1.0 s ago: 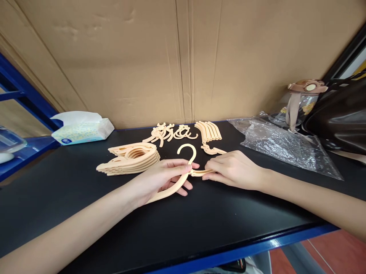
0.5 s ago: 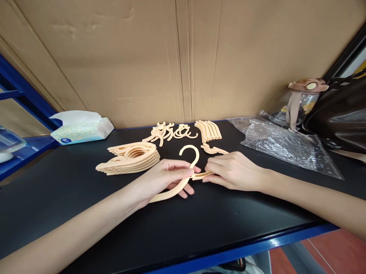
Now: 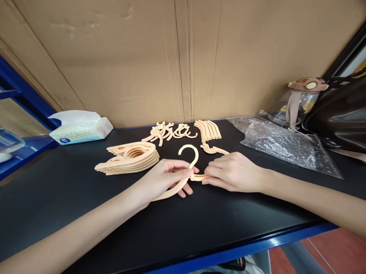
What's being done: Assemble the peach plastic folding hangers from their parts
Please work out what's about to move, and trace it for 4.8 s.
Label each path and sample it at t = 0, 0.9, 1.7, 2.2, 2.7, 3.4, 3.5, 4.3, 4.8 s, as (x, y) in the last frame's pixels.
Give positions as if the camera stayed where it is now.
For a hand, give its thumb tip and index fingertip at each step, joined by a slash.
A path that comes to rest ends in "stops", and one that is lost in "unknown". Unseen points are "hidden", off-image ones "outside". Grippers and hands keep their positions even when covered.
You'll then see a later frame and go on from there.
peach folding hanger body: (189, 175) (189, 172) (191, 175) (193, 177) (193, 178) (194, 178) (194, 178) (198, 180) (198, 177)
left hand: (198, 170)/(200, 175) (198, 169)/(203, 170) (200, 173)/(204, 173) (201, 174)/(204, 178) (200, 174)/(205, 178) (200, 173)/(203, 182) (200, 173)/(202, 184) (199, 186)/(190, 191) (201, 180)/(189, 189)
right hand: (204, 181)/(212, 178) (205, 179)/(216, 175) (205, 180)/(216, 174) (205, 184)/(215, 177) (205, 186)/(211, 181) (206, 186)/(218, 184) (206, 186)/(218, 184) (206, 187)/(221, 179) (208, 180)/(212, 159)

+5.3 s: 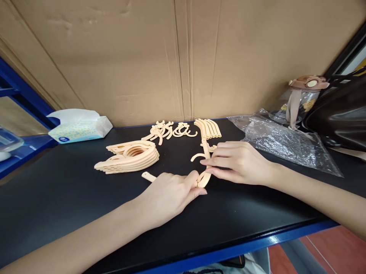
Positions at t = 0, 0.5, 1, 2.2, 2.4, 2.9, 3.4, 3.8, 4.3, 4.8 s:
peach folding hanger body: (202, 180) (215, 183) (220, 181) (224, 171) (224, 171) (222, 173) (211, 177) (215, 155) (221, 149) (228, 139)
peach hanger extension piece: hidden hidden hidden (212, 149) (212, 149) (199, 152) (184, 172) (183, 146) (181, 165) (188, 163)
left hand: (204, 189)/(191, 191) (205, 203)/(206, 186) (201, 194)/(204, 183) (196, 181)/(199, 179) (196, 182)/(200, 178) (195, 177)/(206, 155) (197, 171)/(201, 150) (182, 157)/(191, 152) (192, 161)/(188, 165) (186, 162)/(186, 174)
right hand: (209, 172)/(203, 165) (208, 168)/(207, 168) (212, 161)/(209, 167) (218, 147)/(217, 148) (217, 148)/(217, 149) (209, 156)/(208, 155) (204, 178)/(202, 172) (205, 180)/(203, 180) (206, 172)/(207, 172) (205, 170)/(205, 169)

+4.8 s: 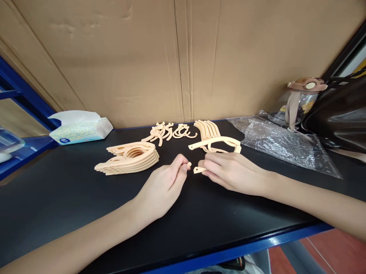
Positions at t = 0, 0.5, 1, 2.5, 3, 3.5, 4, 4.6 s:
peach folding hanger body: (227, 141) (227, 140) (227, 139) (223, 150) stops
peach hanger extension piece: (188, 164) (190, 166) (188, 175) hidden hidden hidden hidden hidden
left hand: (186, 164)/(186, 175) (194, 170)/(191, 179) (198, 178)/(185, 182) (192, 183)/(183, 188) (196, 188)/(188, 188) (197, 188)/(196, 179) (197, 189)/(198, 175) (197, 184)/(194, 181)
right hand: (205, 172)/(204, 171) (204, 172)/(205, 170) (204, 175)/(206, 173) (205, 184)/(205, 183) (205, 184)/(206, 183) (204, 185)/(208, 185) (204, 184)/(207, 184) (203, 180)/(199, 179)

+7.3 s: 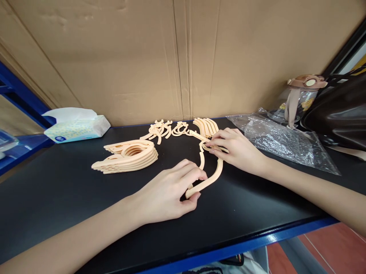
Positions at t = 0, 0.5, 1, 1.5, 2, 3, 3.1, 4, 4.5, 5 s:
peach folding hanger body: (218, 171) (218, 172) (214, 177) (204, 183) (187, 187) (188, 180) (188, 176) (189, 167) (193, 165) (194, 165)
peach hanger extension piece: (202, 161) (207, 166) (196, 165) (186, 164) hidden hidden hidden hidden hidden hidden
peach hanger extension piece: (203, 145) (203, 145) (203, 145) (203, 145) (203, 145) (211, 152) (212, 150) (212, 156) stops
left hand: (193, 192)/(205, 184) (192, 193)/(207, 188) (190, 180)/(201, 180) (189, 170)/(182, 171) (183, 168)/(184, 169) (199, 182)/(193, 186) (197, 177)/(191, 184) (195, 169)/(190, 174) stops
right hand: (211, 149)/(206, 147) (210, 152)/(203, 152) (208, 161)/(201, 163) (207, 169)/(199, 168) (207, 172)/(201, 170) (211, 153)/(213, 154) (214, 153)/(216, 153) (209, 160)/(204, 160) (211, 157)/(211, 162) (206, 164)/(211, 161)

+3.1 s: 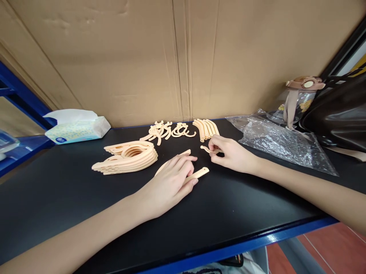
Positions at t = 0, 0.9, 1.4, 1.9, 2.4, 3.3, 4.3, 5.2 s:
peach folding hanger body: (188, 177) (188, 169) (192, 166) (193, 166) (193, 167) stops
peach hanger extension piece: (211, 151) (211, 158) (214, 155) (213, 155) (212, 157) (212, 159) (211, 160) (210, 163)
left hand: (196, 178)/(191, 184) (195, 170)/(189, 175) (196, 169)/(190, 175) (196, 169)/(190, 175) (197, 171)/(190, 176) (197, 171)/(195, 177) (195, 175)/(203, 172) (195, 175)/(205, 168)
right hand: (213, 154)/(215, 154) (208, 161)/(204, 161) (210, 158)/(211, 163) (205, 165)/(210, 162) (205, 166)/(216, 164) (204, 165)/(215, 166) (205, 168)/(217, 167) (204, 169)/(214, 167)

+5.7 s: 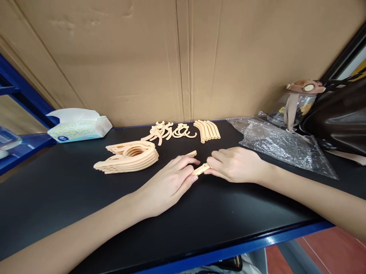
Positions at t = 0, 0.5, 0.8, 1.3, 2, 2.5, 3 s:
peach folding hanger body: (196, 172) (196, 174) (196, 174) (195, 172) (185, 188) stops
peach hanger extension piece: (211, 167) (212, 170) (212, 170) (218, 167) (209, 171) (211, 177) (202, 171)
left hand: (196, 177)/(206, 169) (197, 179)/(205, 170) (197, 178)/(205, 170) (196, 173)/(193, 175) (186, 168)/(189, 167) (187, 169)/(189, 164) (185, 166)/(190, 160)
right hand: (206, 172)/(217, 167) (207, 173)/(218, 169) (207, 174)/(218, 170) (210, 170)/(219, 168) (216, 174)/(214, 181) (210, 170)/(209, 173) (206, 195)/(207, 176)

